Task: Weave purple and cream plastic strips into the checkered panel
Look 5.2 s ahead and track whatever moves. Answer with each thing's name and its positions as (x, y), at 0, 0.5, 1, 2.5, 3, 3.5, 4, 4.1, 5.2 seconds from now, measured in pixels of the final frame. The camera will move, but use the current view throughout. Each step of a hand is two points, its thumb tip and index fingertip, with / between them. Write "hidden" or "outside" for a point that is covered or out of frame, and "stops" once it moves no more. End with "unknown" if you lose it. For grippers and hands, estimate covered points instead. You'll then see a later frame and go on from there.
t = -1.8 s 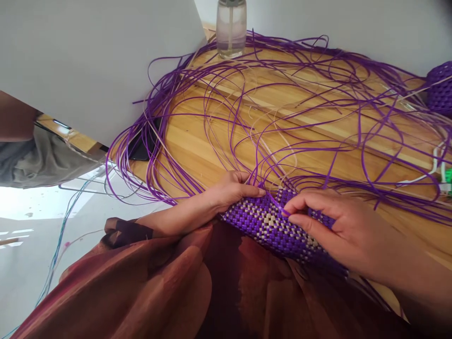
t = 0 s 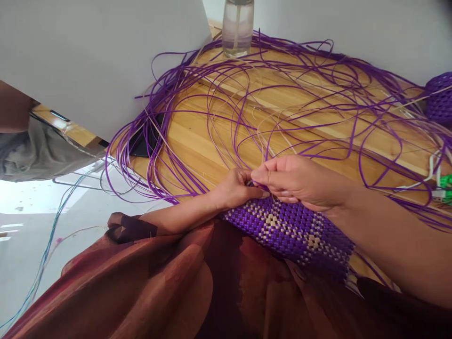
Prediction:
long purple plastic strip: (260, 184) (267, 153) (306, 142) (289, 226) (251, 177) (225, 161) (247, 176) (252, 179) (287, 152)
left hand: (272, 196)/(266, 192) (271, 195)/(268, 192) (271, 194)/(269, 192) (272, 194)/(262, 195) (271, 194)/(262, 194) (272, 195)/(265, 192) (271, 196)/(265, 195) (271, 195)/(267, 193) (263, 191)/(262, 186)
right hand: (251, 176)/(258, 189) (259, 148)/(252, 166) (285, 116)/(271, 138) (264, 163)/(264, 163) (254, 176)/(258, 176) (241, 154)/(254, 161) unknown

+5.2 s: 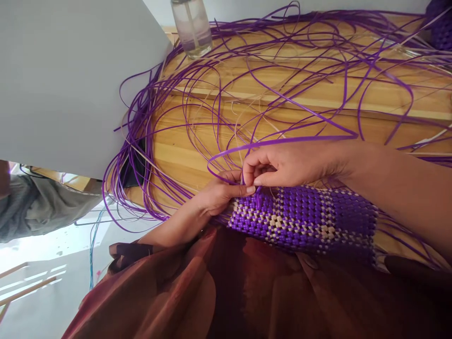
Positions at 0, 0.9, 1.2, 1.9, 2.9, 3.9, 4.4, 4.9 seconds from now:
long purple plastic strip: (272, 142) (328, 183) (336, 233) (328, 188) (306, 198) (290, 182) (288, 208) (275, 157)
left hand: (257, 191)/(257, 184) (237, 187)/(240, 193) (231, 197)/(234, 202) (228, 185)/(232, 191) (259, 192)/(245, 194) (259, 192)/(242, 194) (258, 192)/(244, 196) (260, 193)/(259, 194)
right hand: (261, 186)/(252, 188) (263, 189)/(258, 193) (263, 188)/(259, 192) (262, 190)/(263, 194) (262, 190)/(265, 194) (262, 200)/(266, 204) (260, 212)/(266, 221) (265, 211)/(260, 211)

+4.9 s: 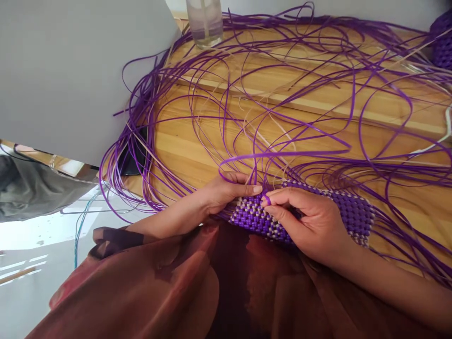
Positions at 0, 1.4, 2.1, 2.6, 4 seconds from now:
long purple plastic strip: (282, 154) (295, 147) (294, 153) (273, 182) (274, 177)
right hand: (269, 208)/(265, 207) (272, 134)/(281, 139) (292, 122)/(293, 133) (251, 198)/(245, 190) (234, 188)/(237, 182)

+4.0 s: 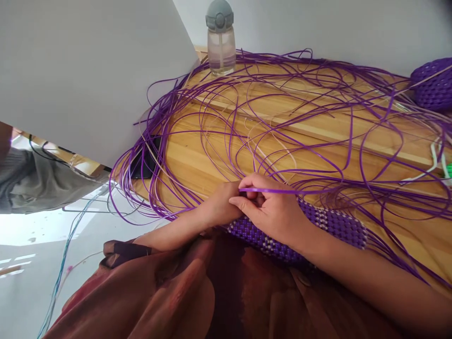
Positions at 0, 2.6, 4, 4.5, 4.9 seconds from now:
purple and cream checkered woven panel: (300, 229) (294, 240) (298, 242) (287, 244) (296, 242)
long purple plastic strip: (272, 191) (256, 172) (256, 175) (247, 177) (253, 179)

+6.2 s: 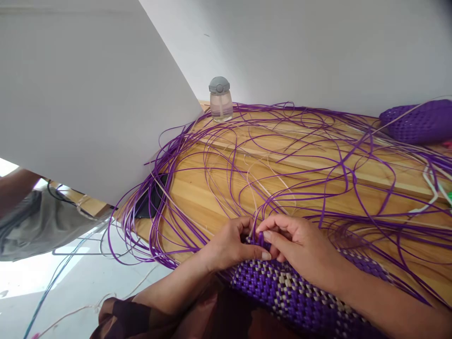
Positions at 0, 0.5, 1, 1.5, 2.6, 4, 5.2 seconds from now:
purple and cream checkered woven panel: (305, 294) (308, 291) (310, 288) (309, 288) (308, 292) (315, 298) (301, 282)
long purple plastic strip: (258, 231) (261, 226) (273, 222) (275, 211) (267, 217) hidden hidden
left hand: (273, 260)/(262, 240) (270, 249)/(258, 232) (269, 249)/(255, 237) (269, 246)/(256, 237) (269, 238)/(260, 239) (274, 228)/(269, 233) (280, 199)/(277, 201)
right hand: (263, 232)/(259, 235) (265, 229)/(259, 229) (258, 226)/(245, 226) (272, 236)/(270, 244) (271, 237)/(276, 247) (294, 293)/(288, 269) (298, 247)/(293, 235)

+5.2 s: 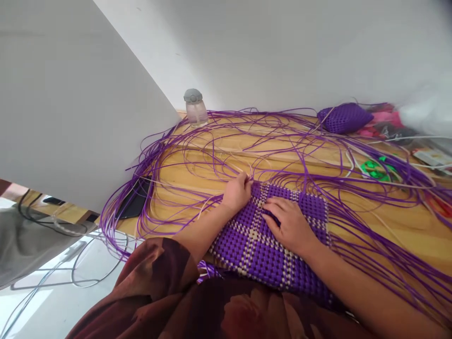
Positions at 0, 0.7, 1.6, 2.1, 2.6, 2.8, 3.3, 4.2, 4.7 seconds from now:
purple and cream checkered woven panel: (272, 240) (271, 218) (270, 210) (269, 214) (270, 213) (271, 215) stops
long purple plastic strip: hidden hidden (248, 167) (254, 186) (250, 180) (249, 180) (249, 178) (242, 177) (237, 169)
right hand: (267, 215)/(263, 207) (263, 206)/(249, 197) (252, 170)/(250, 174) (260, 186)/(255, 191) (249, 175)/(253, 180) (249, 178)/(253, 181) (251, 177)/(249, 182) (246, 177)/(244, 181) (235, 163)/(237, 173)

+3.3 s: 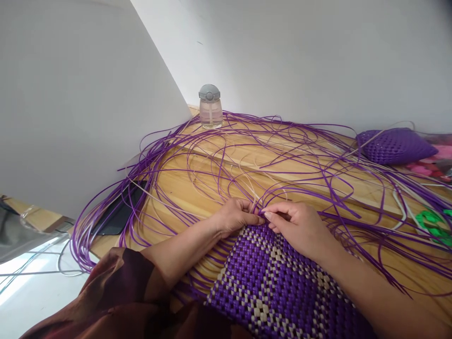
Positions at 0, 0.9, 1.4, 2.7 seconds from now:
long purple plastic strip: (263, 212) (255, 210) (253, 208) (256, 99)
right hand: (266, 212)/(261, 216) (260, 211)/(256, 215) (251, 201)/(251, 210) (251, 83)/(231, 108)

